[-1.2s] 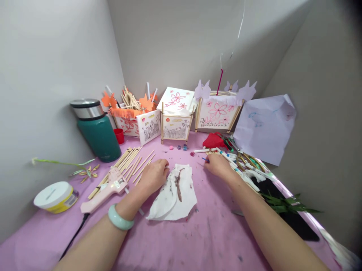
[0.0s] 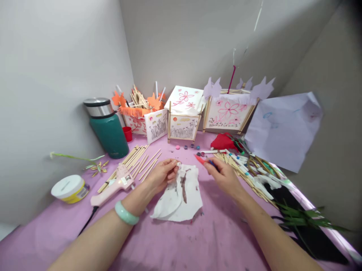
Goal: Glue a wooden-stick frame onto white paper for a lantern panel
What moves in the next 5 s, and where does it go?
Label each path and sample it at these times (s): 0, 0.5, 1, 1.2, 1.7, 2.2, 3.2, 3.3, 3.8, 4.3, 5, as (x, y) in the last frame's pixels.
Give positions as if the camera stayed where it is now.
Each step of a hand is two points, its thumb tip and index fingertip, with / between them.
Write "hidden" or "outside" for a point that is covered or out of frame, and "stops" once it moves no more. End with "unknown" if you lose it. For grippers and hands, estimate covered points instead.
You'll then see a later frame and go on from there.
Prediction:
thin blue paintbrush: (212, 163) (200, 172) (203, 177) (198, 172) (199, 174) (194, 174) (234, 154) (237, 153) (196, 165) (188, 169) (202, 170)
small red craft knife: (201, 160) (188, 171) (191, 174) (190, 173) (191, 173) (187, 176) (228, 152) (233, 155) (234, 159) stops
left hand: (179, 162)/(177, 167) (180, 162)/(175, 169) (183, 165)/(180, 169) (183, 165)/(179, 171) (186, 163)/(179, 173) (181, 161)/(176, 178) (181, 165)/(178, 173) (182, 168)/(179, 176) (190, 172)/(190, 171) (182, 159)/(187, 164) (179, 158)/(185, 163)
right hand: (206, 163)/(205, 166) (192, 172)/(196, 179) (191, 168)/(191, 179) (190, 171)/(191, 177) (192, 174)/(189, 174) (188, 177)/(185, 180) (227, 154)/(228, 154) (232, 154)/(237, 152) (199, 167)/(195, 169) (191, 172)/(187, 169) (202, 178)/(187, 165)

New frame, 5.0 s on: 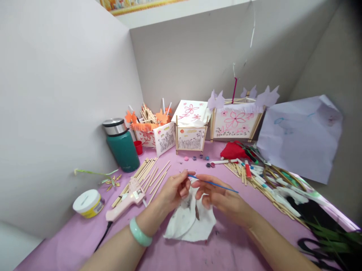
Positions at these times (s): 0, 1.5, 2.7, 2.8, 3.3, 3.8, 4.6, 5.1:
thin blue paintbrush: (213, 184) (224, 194) (248, 179) (248, 179) (242, 182) (240, 181) (221, 193) (226, 195)
loose white painted paper panel: (165, 139) (153, 141) (214, 190) (214, 189) (213, 193) (210, 203) stops
tiny black paint pot: (208, 165) (208, 165) (208, 165) (208, 165) (208, 165) (208, 163) (207, 182) (208, 183)
left hand: (188, 170)/(196, 176) (144, 138)/(143, 136) (199, 186)/(198, 177) (199, 187)/(198, 177) (191, 178)/(187, 168) (210, 166)/(212, 163) (212, 179)/(206, 183) (211, 178)/(207, 195)
right hand: (213, 192)/(197, 179) (215, 182)/(208, 181) (238, 169)/(230, 168) (238, 169)/(230, 169) (231, 172)/(224, 171) (232, 173)/(226, 169) (211, 186)/(205, 178) (211, 185)/(204, 181)

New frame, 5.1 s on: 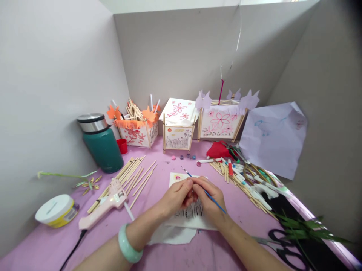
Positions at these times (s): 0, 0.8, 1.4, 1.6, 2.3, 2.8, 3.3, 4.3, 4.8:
thin blue paintbrush: (208, 195) (210, 199) (210, 198) (211, 192) (202, 197) (203, 200) (217, 190) (230, 188) (224, 192)
left hand: (194, 179)/(191, 196) (196, 185)/(193, 199) (197, 186)/(196, 197) (195, 181)/(194, 195) (192, 181)/(193, 193) (193, 183)/(195, 192) (193, 182)/(199, 189) (184, 181)/(188, 180) (185, 183)/(188, 180)
right hand: (195, 185)/(188, 181) (199, 187)/(191, 183) (200, 185)/(191, 182) (198, 182)/(189, 179) (195, 188)/(187, 184) (196, 188)/(189, 184) (205, 178)/(196, 175) (211, 184)/(203, 183) (205, 187)/(199, 185)

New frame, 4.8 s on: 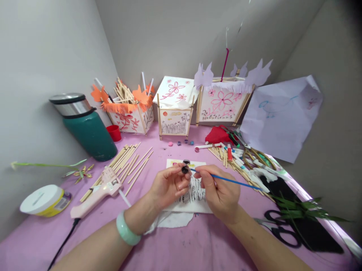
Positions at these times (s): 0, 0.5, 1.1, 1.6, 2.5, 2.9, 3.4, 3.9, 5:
thin blue paintbrush: (224, 178) (226, 175) (225, 177) (245, 149) (204, 153) stops
tiny black paint pot: (185, 169) (185, 170) (185, 170) (179, 160) (199, 192) (199, 194) (199, 194) (198, 192) (199, 195)
left hand: (181, 169)/(185, 167) (182, 170)/(185, 167) (183, 170)/(185, 167) (181, 163)/(180, 159) (198, 193)/(202, 190) (198, 195)/(202, 192) (197, 198)/(202, 193) (198, 196)/(198, 189) (198, 199)/(200, 194)
right hand: (203, 173)/(196, 172) (206, 172)/(197, 172) (205, 172)/(196, 174) (228, 146)/(221, 150) (200, 152)/(197, 157) (198, 153)/(195, 159) stops

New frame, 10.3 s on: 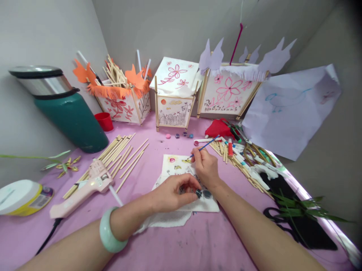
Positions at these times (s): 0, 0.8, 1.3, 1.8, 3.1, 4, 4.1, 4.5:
thin blue paintbrush: (204, 147) (204, 147) (206, 147) (217, 145) (210, 146) stops
right hand: (195, 150)/(192, 155) (195, 150)/(192, 155) (198, 148)/(194, 153) (210, 142)/(205, 150) (202, 147)/(198, 153) stops

